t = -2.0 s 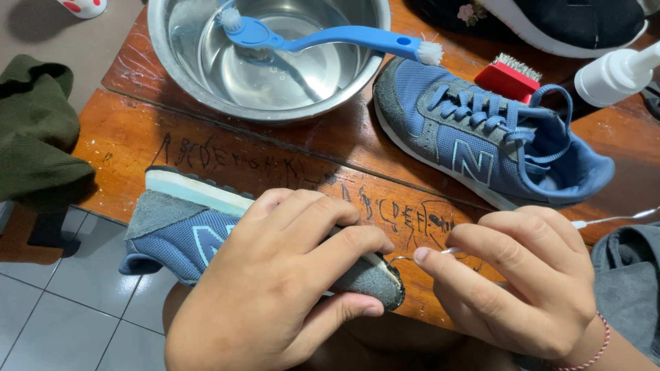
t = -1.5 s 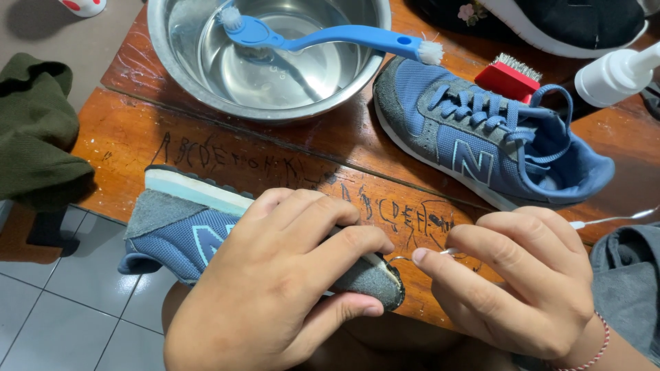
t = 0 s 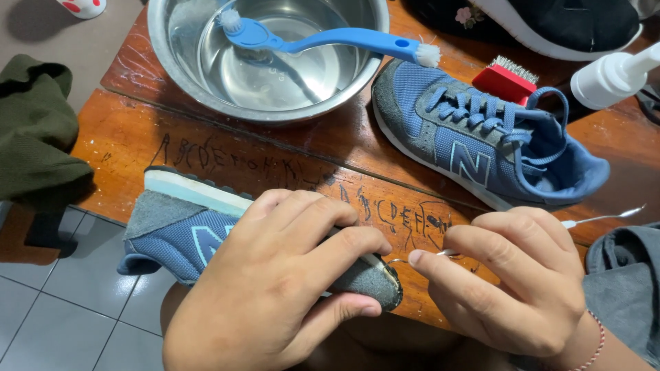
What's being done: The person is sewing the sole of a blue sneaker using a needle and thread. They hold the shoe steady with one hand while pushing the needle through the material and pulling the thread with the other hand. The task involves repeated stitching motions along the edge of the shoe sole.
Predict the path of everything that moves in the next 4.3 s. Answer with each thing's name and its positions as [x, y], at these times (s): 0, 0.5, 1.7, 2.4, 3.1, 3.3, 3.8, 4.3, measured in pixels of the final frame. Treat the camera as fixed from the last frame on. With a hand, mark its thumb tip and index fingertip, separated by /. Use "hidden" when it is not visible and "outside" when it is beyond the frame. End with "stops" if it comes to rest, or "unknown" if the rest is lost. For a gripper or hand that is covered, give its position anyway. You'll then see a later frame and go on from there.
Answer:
thin metal hooked needle tool: [516, 236] [516, 236] [519, 237] [519, 237] [519, 236] [513, 233] [510, 232] [490, 235]

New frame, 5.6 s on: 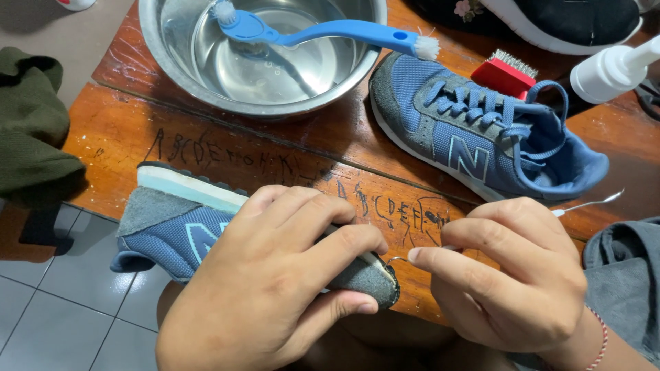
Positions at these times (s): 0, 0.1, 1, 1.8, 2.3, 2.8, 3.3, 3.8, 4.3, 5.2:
thin metal hooked needle tool: [505, 228] [506, 228] [512, 230] [512, 231] [484, 229] [500, 227] [487, 229] [495, 228] [495, 228] [502, 229]

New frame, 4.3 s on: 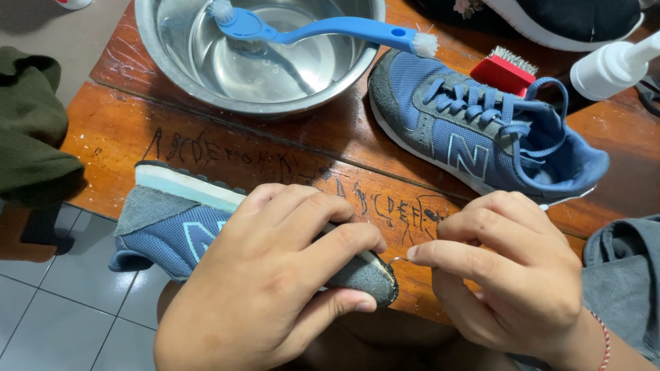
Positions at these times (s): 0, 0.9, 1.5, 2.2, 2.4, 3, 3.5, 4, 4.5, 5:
thin metal hooked needle tool: [493, 226] [500, 226] [481, 225] [501, 228] [492, 227] [498, 228] [495, 227] [513, 229] [519, 231] [529, 236]
right hand: [442, 240]/[416, 252] [445, 242]/[422, 254] [432, 254]/[413, 257] [443, 244]/[417, 257] [439, 256]/[420, 260] [447, 255]/[422, 258] [443, 251]/[419, 257] [446, 249]/[421, 256] [449, 260]/[424, 262] [452, 266]/[422, 265]

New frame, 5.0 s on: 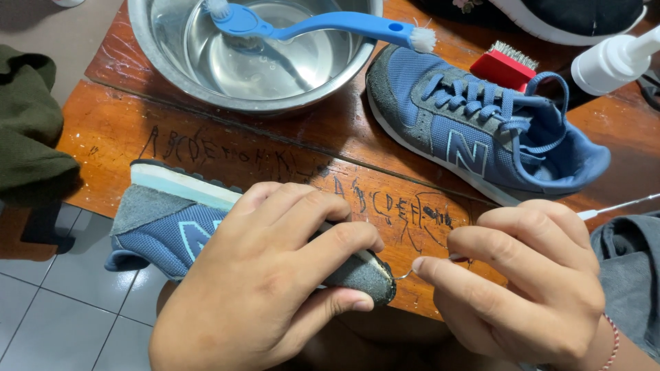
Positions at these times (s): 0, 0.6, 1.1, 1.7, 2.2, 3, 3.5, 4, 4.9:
thin metal hooked needle tool: [529, 234] [537, 240] [535, 245] [540, 248] [540, 245] [538, 243] [535, 242] [530, 241] [527, 233]
right hand: [451, 264]/[421, 263] [452, 275]/[418, 266] [437, 287]/[430, 281] [441, 270]/[418, 263] [440, 273]/[419, 266] [450, 273]/[419, 265] [446, 267]/[412, 263] [450, 277]/[414, 268] [442, 269]/[410, 261]

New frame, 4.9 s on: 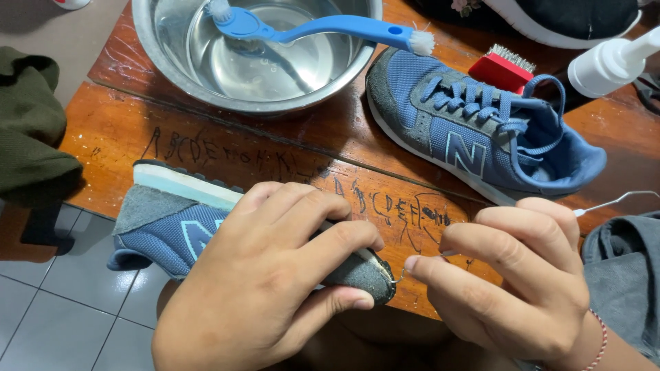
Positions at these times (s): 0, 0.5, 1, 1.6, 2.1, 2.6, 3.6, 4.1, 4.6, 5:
blue sneaker: [224, 226] [224, 226] [224, 226] [225, 226] [226, 226] [216, 276] [169, 297] outside [252, 362] [237, 346]
thin metal hooked needle tool: [523, 232] [531, 234] [520, 232] [534, 240] [517, 226] [568, 234] [591, 229] [566, 233] [561, 270] [537, 241]
left hand: [374, 297]/[372, 240] [375, 295]/[371, 241] [375, 295]/[371, 241] [376, 296]/[370, 244] [374, 296]/[379, 238] [296, 271]/[301, 230] [287, 255]/[302, 225] [281, 341]/[314, 275] [318, 337]/[358, 275] [305, 326]/[355, 268]
right hand: [440, 268]/[409, 261] [441, 266]/[414, 258] [441, 264]/[413, 259] [453, 272]/[422, 264] [449, 264]/[435, 271] [495, 253]/[460, 260] [510, 234]/[489, 240] [493, 254]/[460, 256] [466, 337]/[451, 307] [435, 291]/[431, 282]

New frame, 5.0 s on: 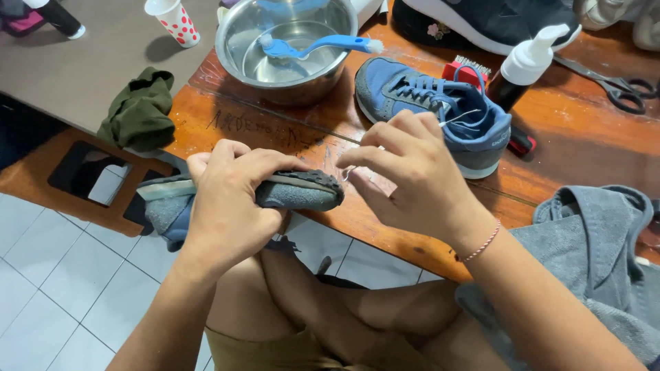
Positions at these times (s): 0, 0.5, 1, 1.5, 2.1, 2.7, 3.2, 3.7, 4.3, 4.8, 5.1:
blue sneaker: [232, 198] [225, 184] [269, 136] [276, 134] [271, 133] [258, 121] [261, 136] stops
thin metal hooked needle tool: [408, 141] [422, 131] [422, 134] [430, 131] [423, 131] [419, 135] [403, 147] stops
left hand: [276, 206]/[310, 171] [281, 216]/[314, 167] [288, 157]/[354, 135] [349, 203]/[338, 152] [324, 200]/[323, 159] [319, 156]/[303, 168] [324, 194]/[328, 162] stops
right hand: [344, 171]/[344, 167] [377, 142]/[361, 143] [396, 143]/[382, 147] [384, 139]/[376, 143] [382, 141]/[374, 149] [388, 146]/[378, 147] [357, 171]/[360, 175] [344, 181]/[354, 183] [349, 176]/[356, 177] stops

